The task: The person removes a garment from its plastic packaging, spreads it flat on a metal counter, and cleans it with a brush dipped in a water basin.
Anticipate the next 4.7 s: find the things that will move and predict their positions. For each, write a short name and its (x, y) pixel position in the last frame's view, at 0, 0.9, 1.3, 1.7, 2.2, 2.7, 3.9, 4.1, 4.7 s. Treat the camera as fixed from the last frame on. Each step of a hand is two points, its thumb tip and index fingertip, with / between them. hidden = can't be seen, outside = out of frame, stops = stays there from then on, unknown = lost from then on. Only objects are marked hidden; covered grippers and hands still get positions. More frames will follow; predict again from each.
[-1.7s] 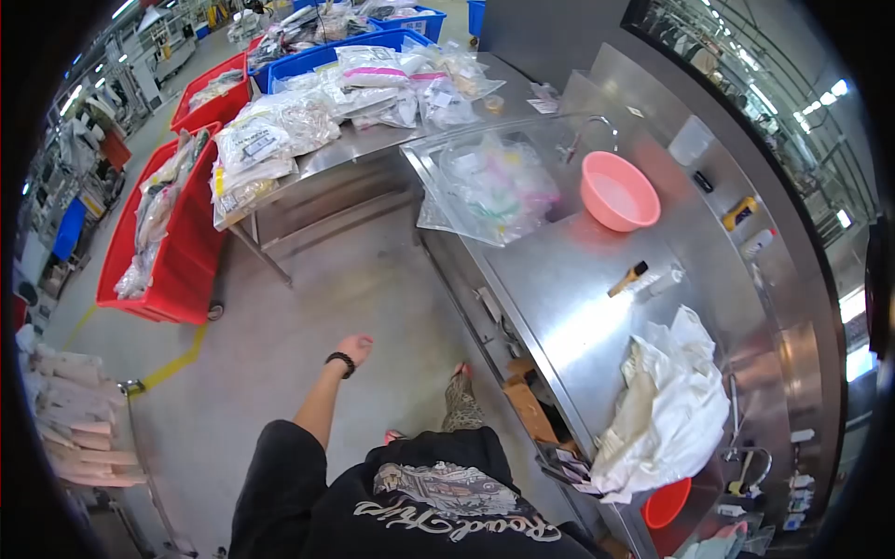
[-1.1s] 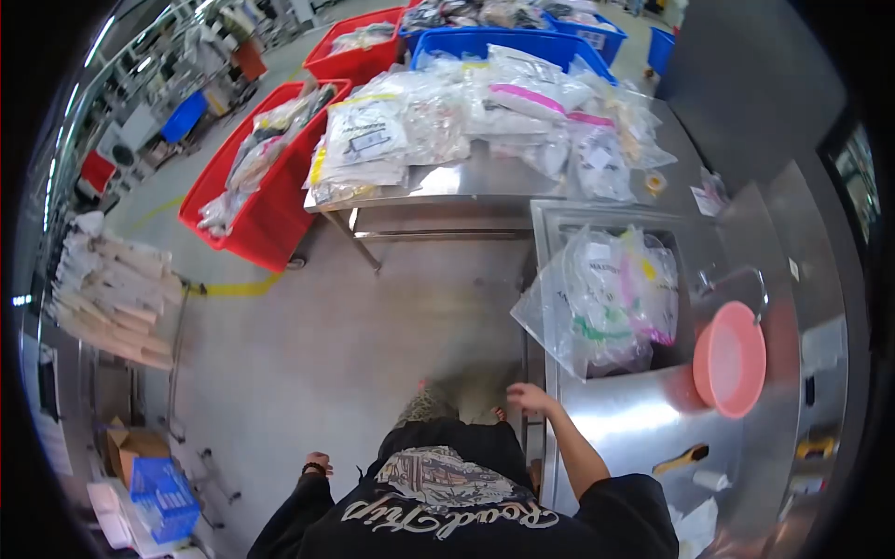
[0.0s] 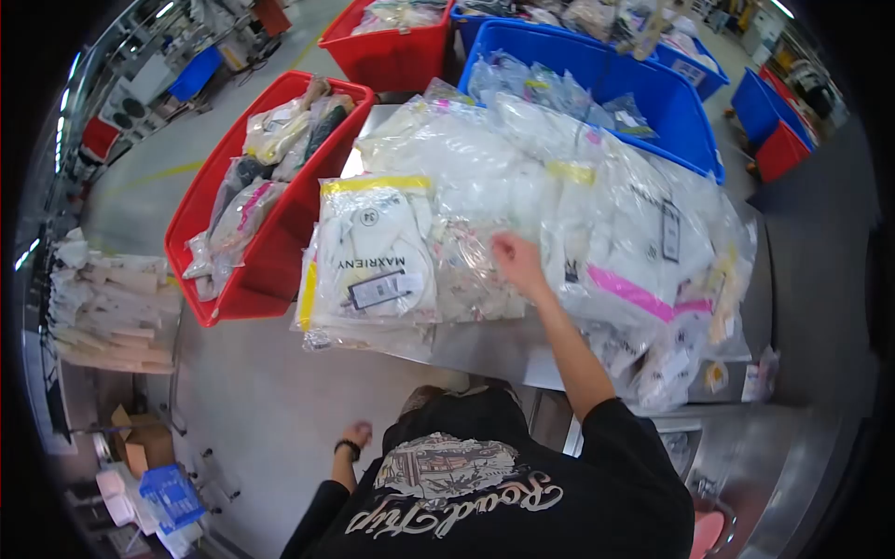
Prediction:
clear plastic garment bag with pink stripe: (475, 168) (475, 168) (468, 169) (518, 269) (472, 198) (455, 219) (492, 329) (511, 302) (532, 275)
white lace garment: (475, 168) (475, 168) (469, 171) (519, 270) (474, 200) (458, 214) (491, 330) (507, 315) (526, 274)
small bagged white garment with pink tape: hidden (475, 268) (474, 278) (478, 264) (459, 287) (502, 277) hidden hidden hidden
left hand: (364, 431)/(369, 428) (388, 148)/(386, 141) (434, 184)/(436, 172) (441, 279)/(452, 275) (406, 182)/(414, 171) (396, 225)/(400, 207) (545, 327)/(573, 320) (508, 276)/(542, 253) (437, 253)/(445, 202)
right hand: (498, 255)/(494, 245) (476, 301)/(492, 279) (465, 321)/(485, 299) (471, 321)/(490, 296) (470, 318)/(491, 296) (473, 314)/(496, 292) (518, 330)/(516, 305) (539, 381)/(526, 363) (515, 318)/(534, 278)

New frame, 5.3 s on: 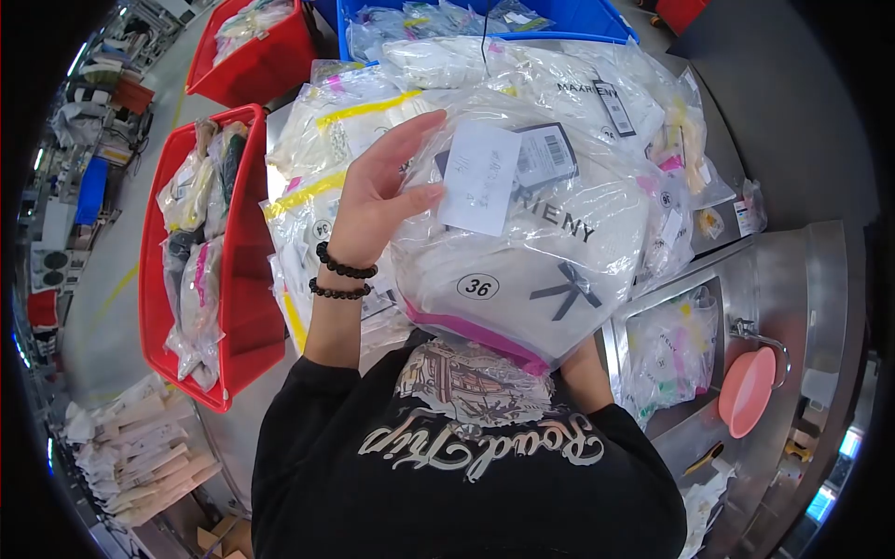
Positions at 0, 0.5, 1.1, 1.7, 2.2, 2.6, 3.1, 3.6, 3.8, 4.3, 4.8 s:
clear plastic garment bag with pink stripe: (524, 231) (454, 228) (377, 247) (373, 246) (367, 261) (370, 264) (368, 262) (359, 256) (360, 251) (324, 253) (330, 256)
white lace garment: (524, 231) (453, 224) (367, 245) (360, 248) (356, 261) (360, 261) (359, 258) (355, 252) (358, 248) (332, 252) (342, 257)
small clear pouch with black bow: (566, 289) (522, 263) (373, 204) (370, 207) (369, 214) (364, 226) (365, 226) (374, 220) (379, 222) (353, 223) (356, 222)
left hand: (439, 196)/(434, 117) (345, 210)/(321, 146) (399, 335)/(396, 325) (456, 306)/(439, 299) (429, 344)/(416, 329) (409, 338)/(402, 350) (310, 253)/(307, 243) (303, 188)/(300, 180) (311, 178)/(309, 177) (293, 198)/(298, 196) (279, 300)/(276, 304)
right hand: (546, 265)/(539, 236) (532, 235)/(504, 219) (487, 241)/(482, 234) (456, 286)/(457, 284) (470, 217)/(467, 219) (465, 228)/(460, 224) (487, 231)/(484, 221) (403, 213)/(396, 190) (401, 217)/(395, 194) (309, 183)/(308, 177) (310, 166)/(312, 165)

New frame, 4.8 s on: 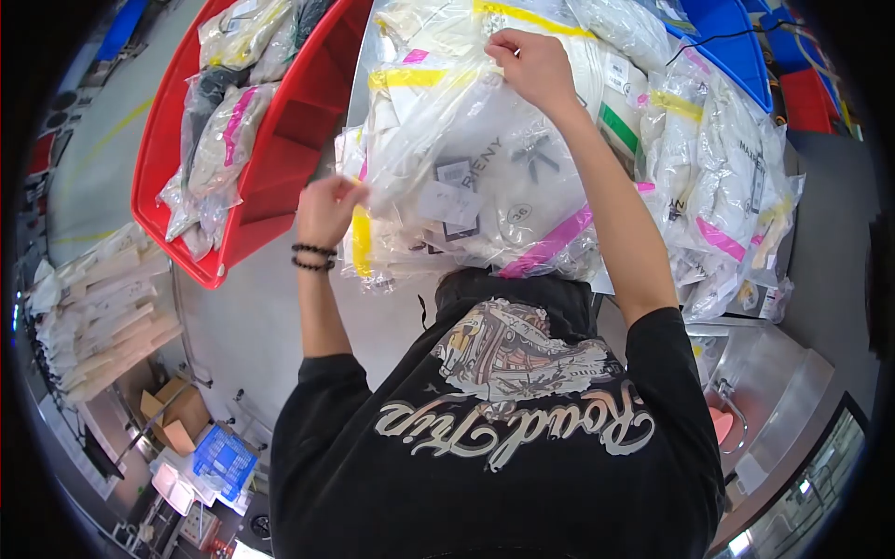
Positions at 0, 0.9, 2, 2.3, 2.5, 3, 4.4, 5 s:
clear plastic garment bag with pink stripe: (487, 182) (522, 200) (701, 362) (682, 374) (663, 359) (695, 306) (695, 306) hidden
white lace garment: (482, 182) (485, 192) (538, 160) (515, 137) (478, 144) (389, 199) (520, 65) hidden
small clear pouch with black bow: (536, 158) (493, 126) (688, 214) (688, 214) (688, 214) hidden (688, 149) (340, 115)
left hand: (361, 195)/(351, 197) (386, 207)/(386, 181) (495, 148)/(468, 106) (465, 126)/(454, 110) (416, 129)/(412, 115) (306, 260)/(304, 227) (485, 54)/(469, 31) (356, 164)/(347, 140)
right hand: (493, 56)/(492, 55) (610, 230)/(600, 231) (712, 449)/(717, 440) (669, 434)/(664, 431) (664, 414)/(665, 427) (559, 228)/(548, 201) (720, 153)/(720, 145) (426, 96)/(422, 85)

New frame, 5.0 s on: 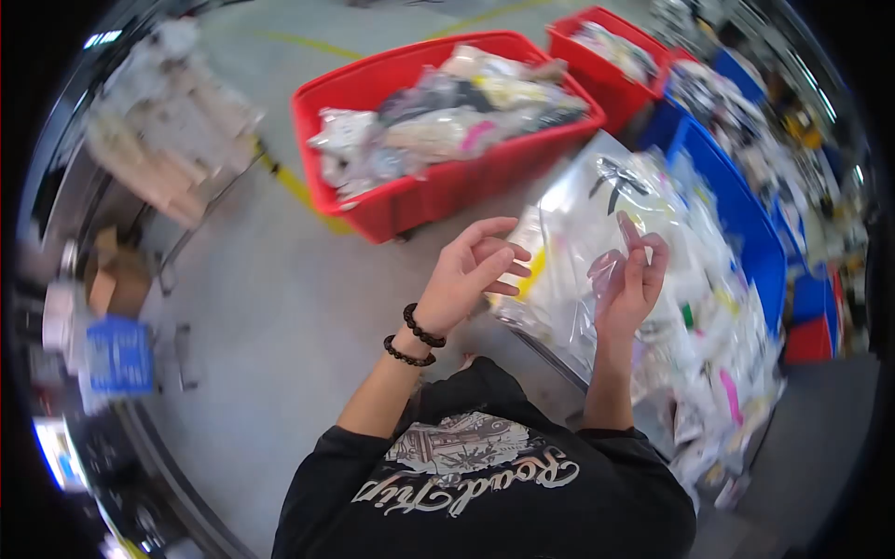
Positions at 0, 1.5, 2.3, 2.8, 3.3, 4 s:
small clear pouch with black bow: (613, 210) (122, 323) (88, 268) (87, 245) (86, 230) (76, 230)
left hand: (512, 267)/(512, 231) (126, 330)/(128, 329) (92, 263)/(91, 262) (91, 242)/(91, 240) (95, 230)/(95, 229) (80, 236)/(81, 239)
right hand: (636, 256)/(639, 241) (126, 311)/(123, 311) (98, 270)/(98, 270) (96, 247)/(96, 247) (89, 237)/(89, 243) (80, 232)/(79, 236)

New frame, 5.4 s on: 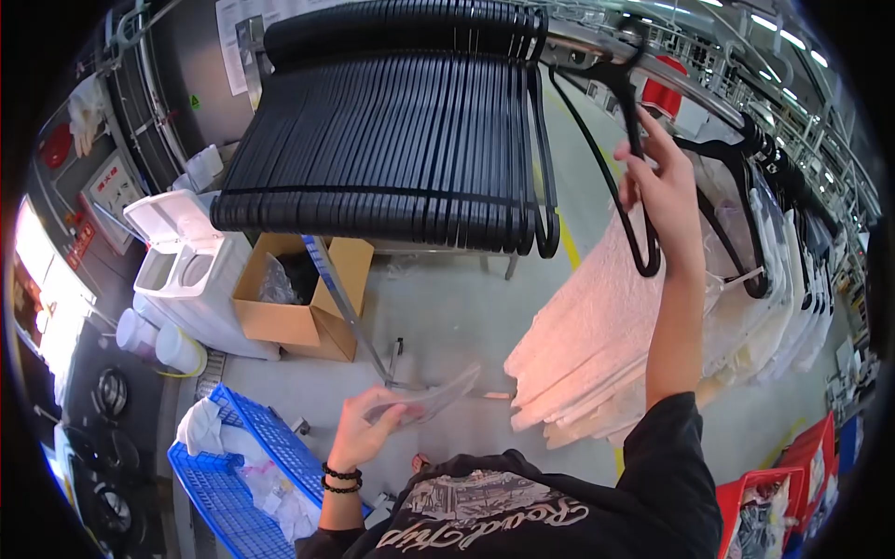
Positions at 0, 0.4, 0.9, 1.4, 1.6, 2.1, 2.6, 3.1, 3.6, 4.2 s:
small clear pouch with black bow: (427, 398) (465, 389) (540, 375) (596, 304) (695, 202) (616, 106) hidden hidden hidden hidden
black plastic hanger: (620, 161) (556, 331) (589, 355) (609, 320) (692, 227) (609, 177) hidden hidden hidden hidden
left hand: (401, 413)/(406, 408) (444, 365)/(456, 367) (528, 378)/(545, 376) (530, 394)/(545, 344) (511, 402)/(518, 373) (444, 485)/(435, 472) outside unknown
right hand: (633, 172)/(639, 126) (592, 378)/(581, 361) (602, 409)/(592, 385) (619, 358)/(611, 354) (695, 247)/(689, 245) (648, 300)/(665, 279) (428, 530)/(423, 522) outside outside unknown

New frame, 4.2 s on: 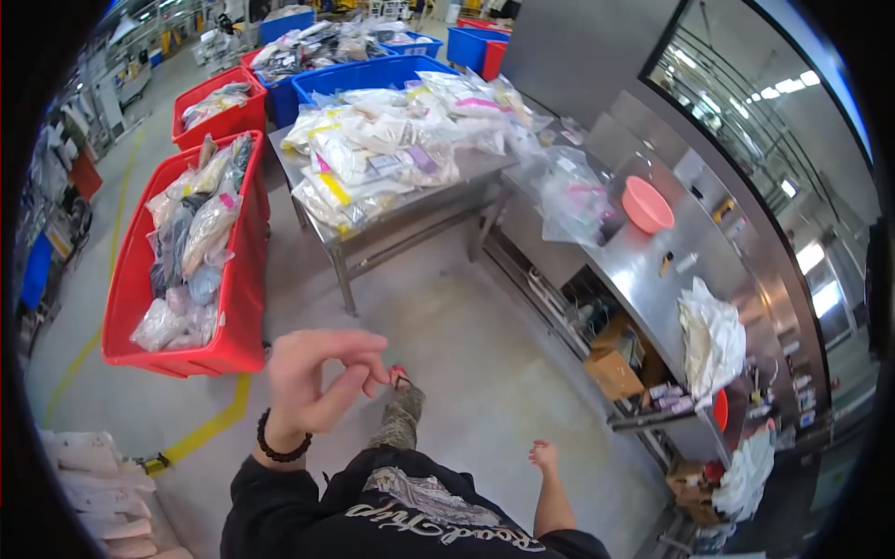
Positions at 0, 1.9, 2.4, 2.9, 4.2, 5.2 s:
white lace garment: (375, 137) (422, 4) (421, 8) (420, 1) (396, 25) (376, 143)
purple card: (424, 161) hidden hidden hidden hidden (405, 139)
left hand: (357, 372)/(377, 356) outside outside outside outside (401, 154)/(409, 148)
right hand: (526, 452)/(522, 448) (438, 21)/(433, 23) (450, 9)/outside outside (470, 14)/outside (417, 141)/(412, 133)

